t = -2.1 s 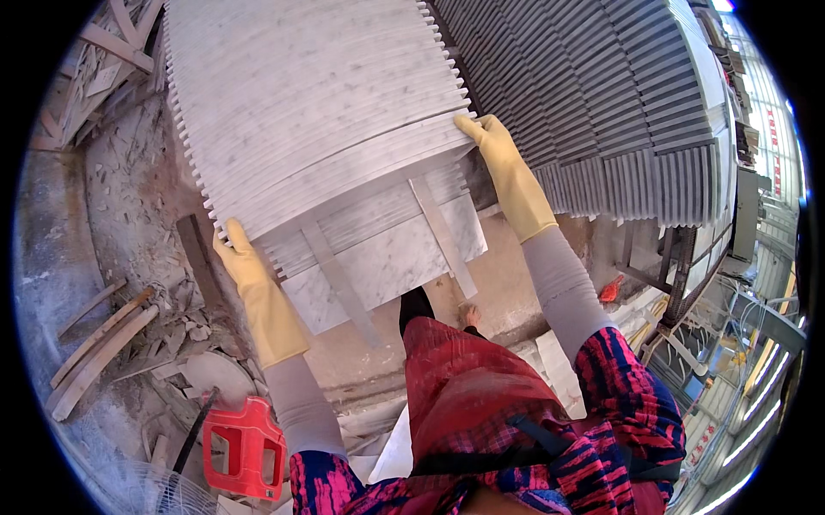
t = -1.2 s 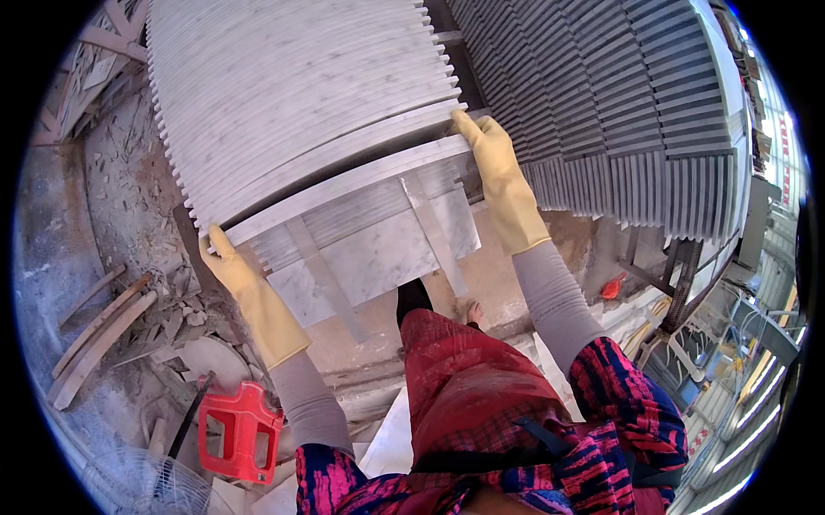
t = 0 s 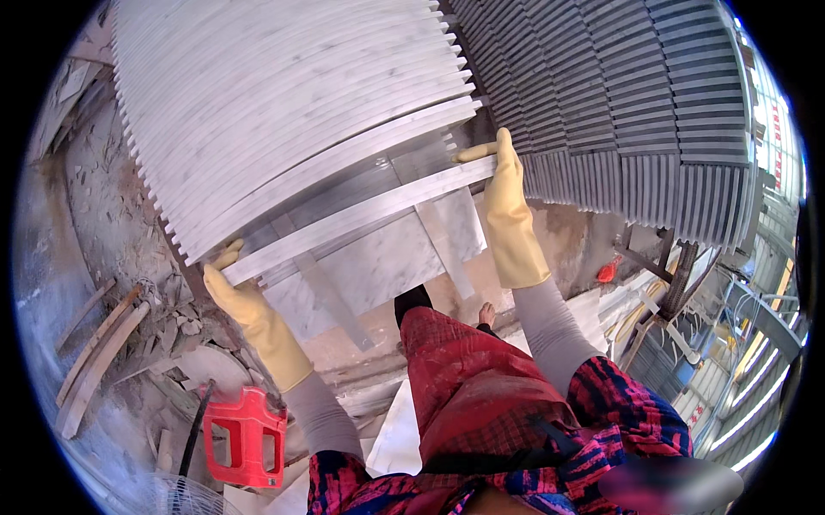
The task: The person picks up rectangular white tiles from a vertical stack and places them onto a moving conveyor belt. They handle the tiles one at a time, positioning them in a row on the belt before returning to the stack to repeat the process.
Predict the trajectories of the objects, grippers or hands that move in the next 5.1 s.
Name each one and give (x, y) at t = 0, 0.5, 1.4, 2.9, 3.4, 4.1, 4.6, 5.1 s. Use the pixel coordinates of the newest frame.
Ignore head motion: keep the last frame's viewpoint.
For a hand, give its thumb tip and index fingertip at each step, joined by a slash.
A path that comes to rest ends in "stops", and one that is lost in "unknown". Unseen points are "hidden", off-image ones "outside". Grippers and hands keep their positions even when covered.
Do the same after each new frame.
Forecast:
white rectangular marble tile: (358, 219) (361, 206) (449, 320) (630, 313) (647, 288) (670, 250) stops
left hand: (208, 270)/(228, 257) (201, 269)/(226, 245) (327, 325)/(327, 327) (671, 262)/(652, 253) (670, 226)/(652, 225) (635, 215)/(622, 219) (629, 218)/(615, 221) (632, 249)/(630, 218)
right hand: (507, 133)/(469, 154) (494, 134)/(458, 148) (542, 248)/(533, 258) (628, 336)/(610, 336) (658, 304)/(641, 305) (712, 246)/(703, 244) (714, 240)/(704, 240) (712, 236)/(701, 239)

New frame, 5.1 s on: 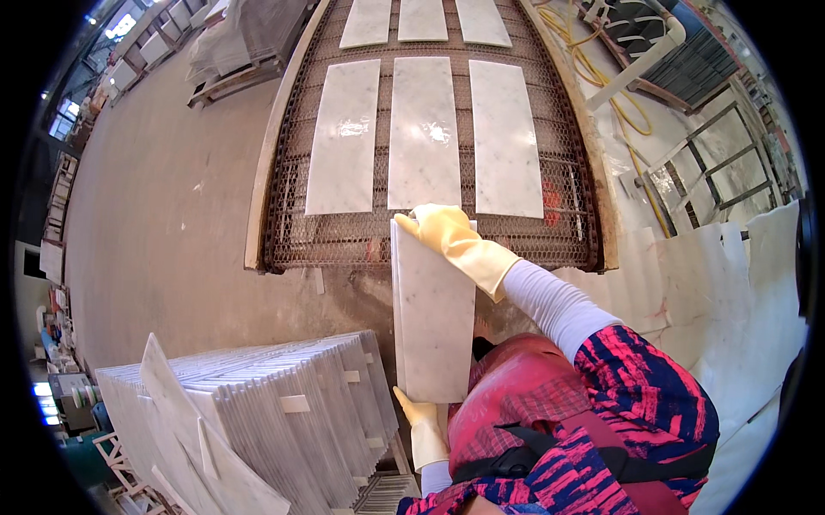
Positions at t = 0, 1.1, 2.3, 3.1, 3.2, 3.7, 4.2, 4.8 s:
white rectangular marble tile: (434, 313) (424, 309) (419, 295) (424, 291) (425, 292) (432, 300) hidden hidden
left hand: (433, 390)/(396, 385) (386, 376)/(408, 365) (395, 378)/(414, 370) (391, 378)/(415, 366) (390, 377)/(415, 365) (402, 385)/(417, 377) unknown
right hand: (400, 218)/(421, 223) (406, 211)/(412, 204) (544, 338)/(543, 344) (538, 336)/(532, 340) (539, 337)/(532, 341) stops

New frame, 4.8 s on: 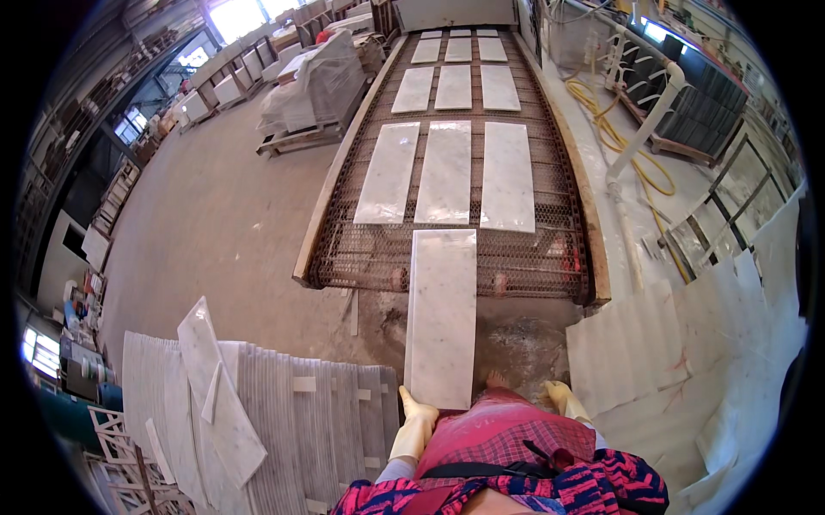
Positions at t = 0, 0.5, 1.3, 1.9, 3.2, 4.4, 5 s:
right hand: (546, 381)/(541, 384) (545, 378)/(540, 380) (543, 380)/(540, 383) (544, 380)/(540, 383) (544, 381)/(539, 385) (501, 346)/(491, 347) (461, 352)/(457, 350)

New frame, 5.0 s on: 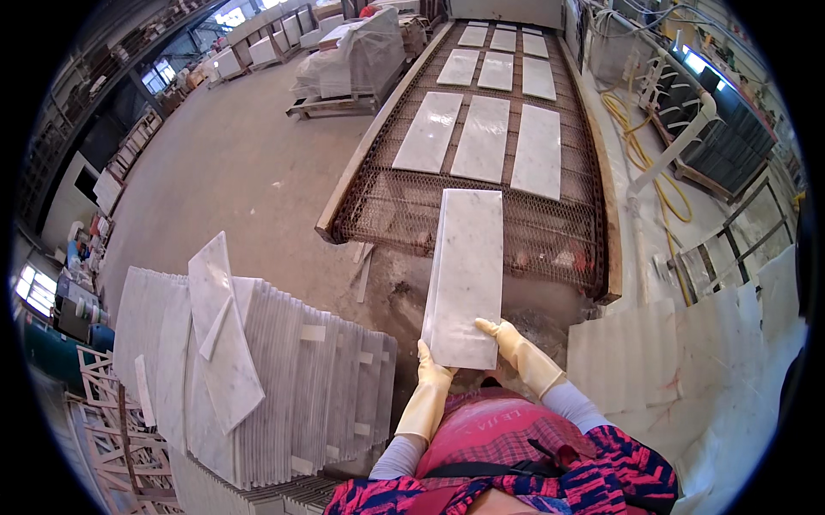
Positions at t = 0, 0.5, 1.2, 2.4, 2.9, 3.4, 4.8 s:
white rectangular marble tile: (468, 276) (470, 282) (470, 282) (499, 278) (497, 280) (498, 277) (499, 273)
left hand: (417, 340)/(438, 333) (418, 347)/(437, 343) (413, 346)/(433, 344) (412, 339)/(427, 338) (447, 368)/(411, 341) (442, 365)/(411, 336) (424, 331)/(428, 325)
right hand: (478, 317)/(472, 317) (479, 326)/(473, 325) (477, 329)/(471, 329) (527, 315)/(517, 319) (521, 318)/(513, 322) (519, 316)/(513, 319) (519, 307)/(507, 303)

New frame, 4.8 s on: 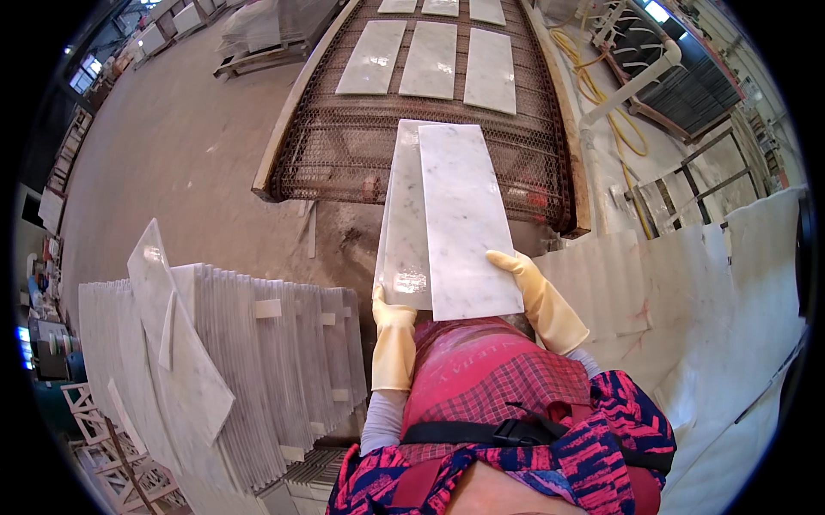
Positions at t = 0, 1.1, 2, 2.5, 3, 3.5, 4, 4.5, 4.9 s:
white rectangular marble tile: (467, 216) (495, 215) (500, 213) (499, 212) (498, 209) (493, 205) (485, 203) (481, 198) (485, 195)
white rectangular marble tile: (407, 221) (422, 207) (406, 193) (411, 197) (403, 192) (400, 191) (390, 192) (385, 190) (400, 183)
left hand: (388, 284)/(391, 276) (374, 280)/(389, 273) (338, 262)/(360, 267) (353, 272)/(369, 268) (342, 262)/(357, 263) (343, 260)/(358, 262) (330, 264)/(351, 263) (328, 261)/(341, 261) (340, 252)/(354, 250)
right hand: (493, 252)/(477, 248) (515, 252)/(503, 256) (515, 247)/(504, 257) (515, 244)/(503, 253) (512, 242)/(502, 246) (505, 244)/(495, 241) (497, 243)/(488, 243) (492, 241)/(481, 238) (496, 235)/(486, 236)

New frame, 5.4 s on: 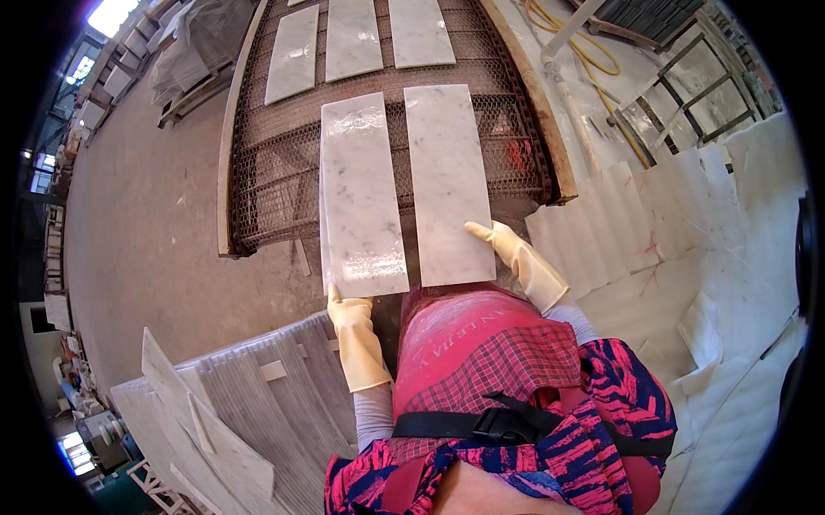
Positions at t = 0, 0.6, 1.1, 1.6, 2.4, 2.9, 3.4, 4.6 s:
white rectangular marble tile: (362, 192) (362, 189) (370, 188) (398, 164) (411, 145) (414, 137) (410, 140) (287, 180)
white rectangular marble tile: hidden (323, 230) (325, 219) (330, 203) (346, 187) (344, 185) (345, 181) (351, 168)
left hand: (328, 284)/(340, 272) (330, 277)/(353, 262) (338, 270)/(349, 259) (319, 267)/(328, 258) (339, 267)/(342, 260) (338, 265)/(339, 258) (343, 260)/(343, 254) (309, 285)/(314, 270)
right hand: (469, 225)/(466, 227) (422, 241)/(422, 242) (399, 245)/(409, 251) (453, 196)/(442, 199) (474, 169)/(463, 168) (479, 153)/(469, 155) (472, 155)/(461, 166) (300, 221)/(300, 230)

